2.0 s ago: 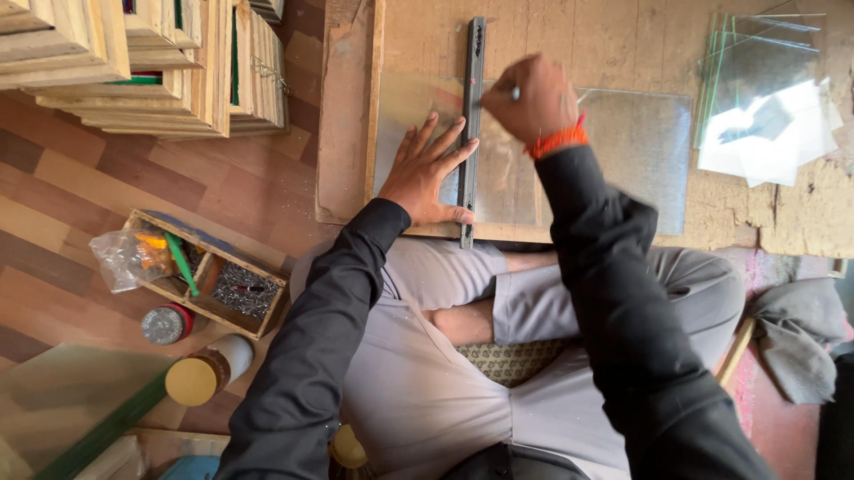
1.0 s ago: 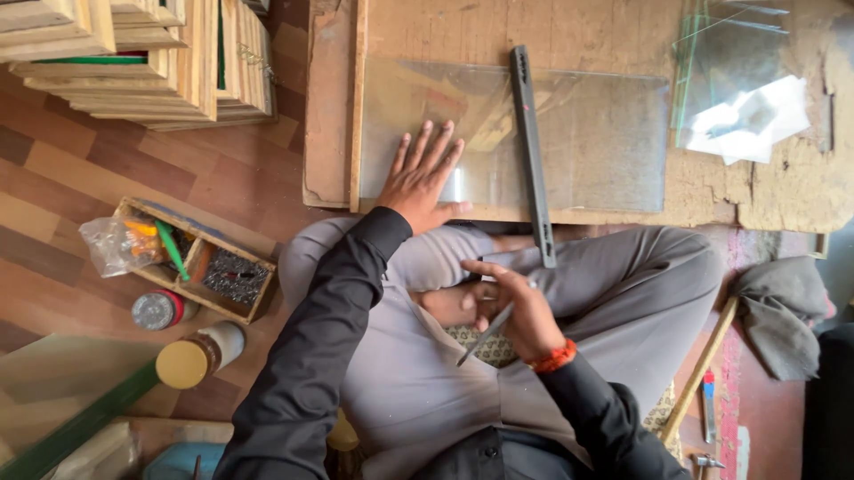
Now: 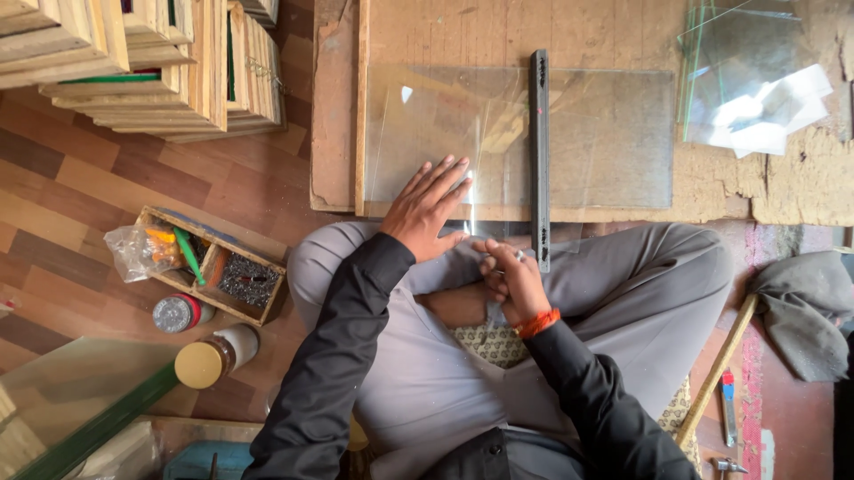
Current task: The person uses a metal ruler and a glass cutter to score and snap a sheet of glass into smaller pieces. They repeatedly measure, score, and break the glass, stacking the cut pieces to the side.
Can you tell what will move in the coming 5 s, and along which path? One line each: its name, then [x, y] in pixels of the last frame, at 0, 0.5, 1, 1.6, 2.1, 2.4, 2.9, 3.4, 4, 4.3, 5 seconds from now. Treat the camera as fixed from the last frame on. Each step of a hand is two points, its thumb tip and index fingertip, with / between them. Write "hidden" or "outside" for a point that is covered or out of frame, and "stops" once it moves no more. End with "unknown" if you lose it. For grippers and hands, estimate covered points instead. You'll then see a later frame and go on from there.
dark metal ruler: [540, 160] [540, 160] [540, 160] [540, 160] [540, 160] [422, 118] [455, 118] stops
glass cutter: [504, 283] [562, 187] [797, 191] [657, 163] [482, 219] [494, 221] [520, 226] [549, 231] [481, 184] [485, 89] [487, 73]
clear glass sheet: [474, 149] [501, 156] [761, 87] hidden hidden hidden hidden hidden hidden hidden hidden
left hand: [465, 234]/[470, 177] [493, 216]/[497, 191] [508, 244]/[512, 195] [422, 212]/[415, 172] [423, 204]/[414, 164] [439, 188]/[421, 117] [461, 207]/[459, 118] stops
right hand: [494, 240]/[478, 242] [536, 177]/[527, 154] [790, 134]/[802, 114] [628, 163]/[631, 142] [478, 215]/[469, 193] [483, 220]/[469, 203] [503, 221]/[495, 206] [528, 216]/[524, 214] [465, 178]/[473, 171] [473, 84]/[478, 79] [463, 80]/[474, 74]

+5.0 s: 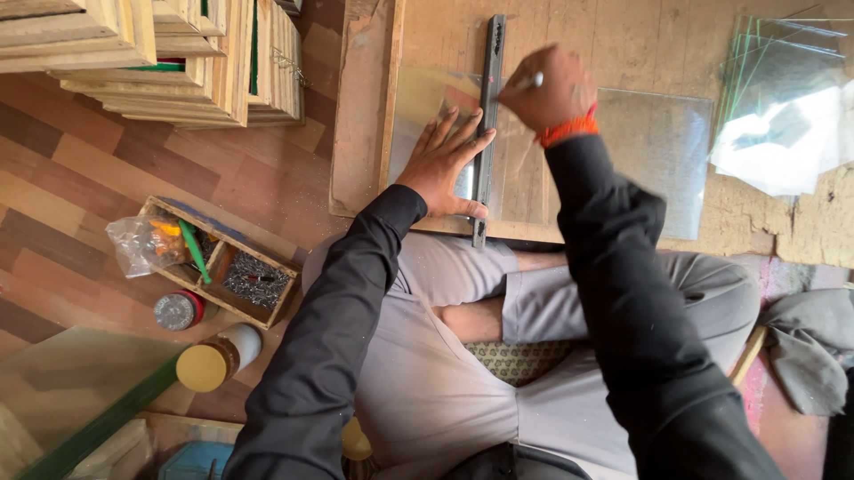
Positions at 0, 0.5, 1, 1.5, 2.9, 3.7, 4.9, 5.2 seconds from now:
dark metal ruler: [488, 131] [486, 129] [522, 151] [617, 154] [609, 156] stops
glass cutter: [523, 85] [503, 237] [558, 257] [568, 267] outside [615, 251] [784, 170] [633, 214]
clear glass sheet: [550, 157] [550, 157] [550, 157] [549, 162] [542, 159] [573, 168] [806, 108] hidden
left hand: [484, 221]/[491, 130] [484, 218]/[491, 129] [499, 197]/[503, 129] [474, 234]/[493, 181] [497, 223]/[502, 176] [458, 185]/[477, 170] [430, 210]/[426, 188] [420, 193]/[420, 148]
right hand: [497, 90]/[509, 86] [492, 231]/[496, 231] [536, 239]/[536, 234] [545, 245]/[555, 236] outside [585, 232]/[607, 225] [751, 171]/[777, 159] [599, 222]/[625, 198]

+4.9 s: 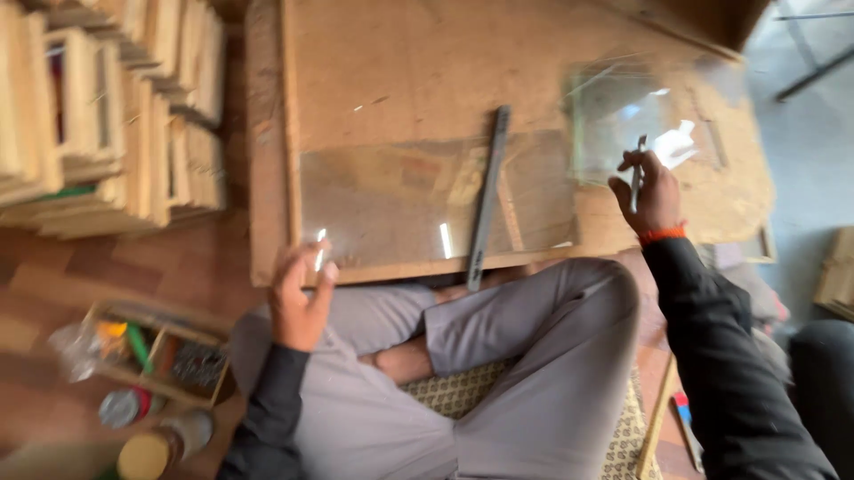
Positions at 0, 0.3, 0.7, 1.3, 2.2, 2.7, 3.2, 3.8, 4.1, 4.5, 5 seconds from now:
dark metal ruler: [488, 197] [488, 197] [488, 197] [488, 197] [470, 191] [386, 193] [383, 202] stops
glass cutter: [636, 173] [517, 235] [481, 257] [582, 221] [477, 270] [405, 292] [416, 286] [401, 206] [399, 163] [401, 143] [408, 243]
left hand: [328, 266]/[322, 247] [322, 253]/[311, 216] [365, 260]/[351, 221] [367, 262]/[349, 224] [386, 224]/[388, 199] [397, 261]/[387, 190] stops
right hand: [613, 180]/[628, 166] [493, 248]/[507, 223] [459, 271]/[478, 242] [552, 230]/[584, 214] [457, 278]/[472, 261] [380, 298]/[393, 281] [408, 283]/[412, 267] [389, 206]/[396, 195] [389, 161]/[395, 154] [390, 144]/[394, 141] [392, 244]/[399, 239]

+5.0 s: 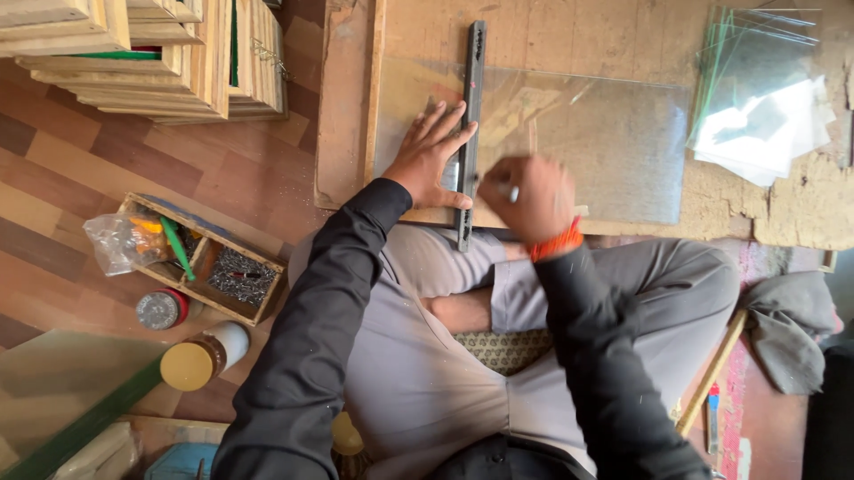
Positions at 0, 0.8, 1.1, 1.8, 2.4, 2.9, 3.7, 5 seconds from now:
dark metal ruler: [471, 135] [500, 130] [526, 93] stops
glass cutter: [502, 188] [510, 266] [549, 300] [525, 244] [522, 243] [521, 249] [536, 217] [804, 234]
clear glass sheet: [531, 141] [531, 141] [533, 148] [534, 154] [536, 156] [536, 157] [591, 162] [586, 149]
small cut glass piece: hidden hidden hidden hidden hidden hidden [437, 159] [809, 124]
left hand: [467, 207]/[474, 123] [468, 223]/[464, 147] [460, 224]/[473, 171] [461, 214]/[479, 193] [464, 219]/[482, 196] [462, 220]/[482, 198] [469, 218]/[487, 200] [469, 202]/[456, 148]
right hand: [484, 186]/[490, 182] [495, 237]/[512, 228] [530, 263]/[523, 259] [508, 214]/[495, 227] [509, 213]/[492, 227] [512, 216]/[491, 228] [510, 207]/[498, 204] [821, 165]/[817, 152]

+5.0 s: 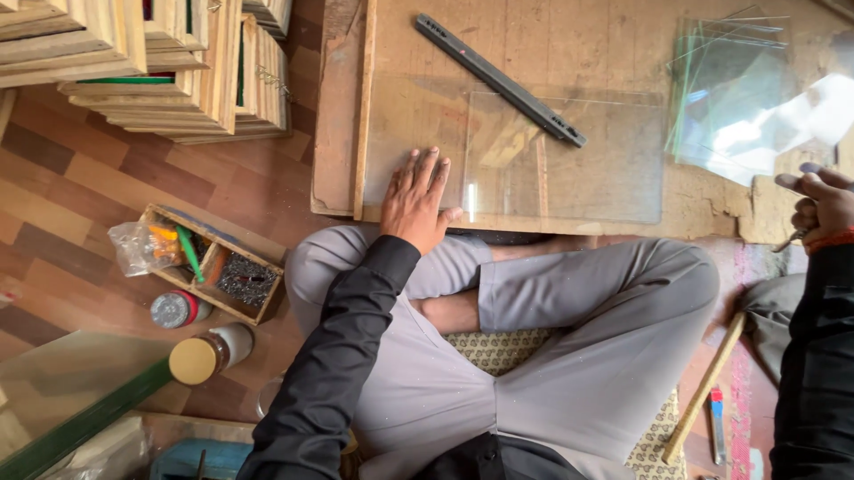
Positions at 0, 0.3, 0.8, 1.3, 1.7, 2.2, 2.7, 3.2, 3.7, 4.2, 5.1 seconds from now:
dark metal ruler: [499, 80] [499, 80] [499, 80] [499, 80] [499, 80] [499, 80] [428, 51] [452, 120] [456, 129] stops
glass cutter: [795, 235] [738, 222] [642, 201] [532, 216] [542, 202] [515, 213] [461, 152] [450, 244] [527, 229] [479, 242] [484, 103]
clear glass sheet: [564, 156] [564, 156] [564, 156] [468, 147] stops
small cut glass piece: [787, 127] [760, 124] stops
left hand: [458, 209]/[444, 159] [457, 210]/[443, 160] [460, 204]/[443, 158] [446, 211]/[438, 171] [435, 207]/[435, 180] [448, 186]/[431, 165] [441, 170]/[442, 130] [458, 209]/[453, 140] [458, 224]/[454, 145] [458, 225]/[458, 148] [461, 227]/[461, 148]
right hand: [805, 166]/[801, 154] [767, 165]/[772, 159] [622, 218]/[638, 185] [522, 221]/[525, 180] [527, 213]/[527, 176] [507, 219]/[506, 181] [470, 171]/[471, 133] [443, 249]/[453, 218] [528, 202]/[506, 203] [469, 239]/[474, 229] [476, 101]/[481, 93]

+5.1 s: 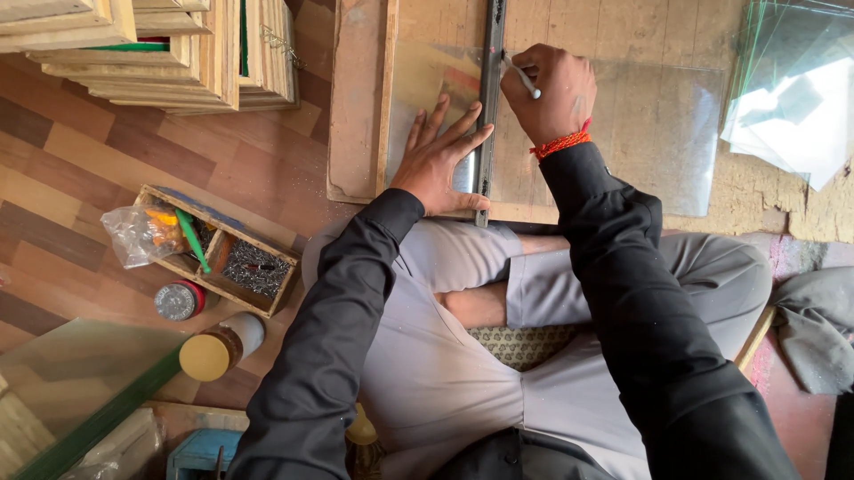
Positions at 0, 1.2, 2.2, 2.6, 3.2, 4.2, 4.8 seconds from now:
dark metal ruler: [490, 107] [490, 111] [579, 158] stops
glass cutter: [520, 75] [531, 217] [513, 274] [527, 274] [535, 184] outside [845, 173]
clear glass sheet: [496, 127] [496, 127] [496, 138] [500, 134] [497, 161] [853, 103] [822, 92]
left hand: [487, 214]/[490, 126] [488, 199]/[490, 120] [490, 229]/[496, 159] [493, 225]/[497, 158] [521, 257]/[524, 228] [500, 224]/[491, 185] [493, 224]/[487, 197]
right hand: [512, 73]/[518, 63] [519, 206]/[522, 196] [526, 213]/[511, 229] [523, 222]/[496, 233] [504, 179]/[499, 158] outside [794, 174]/[814, 155]

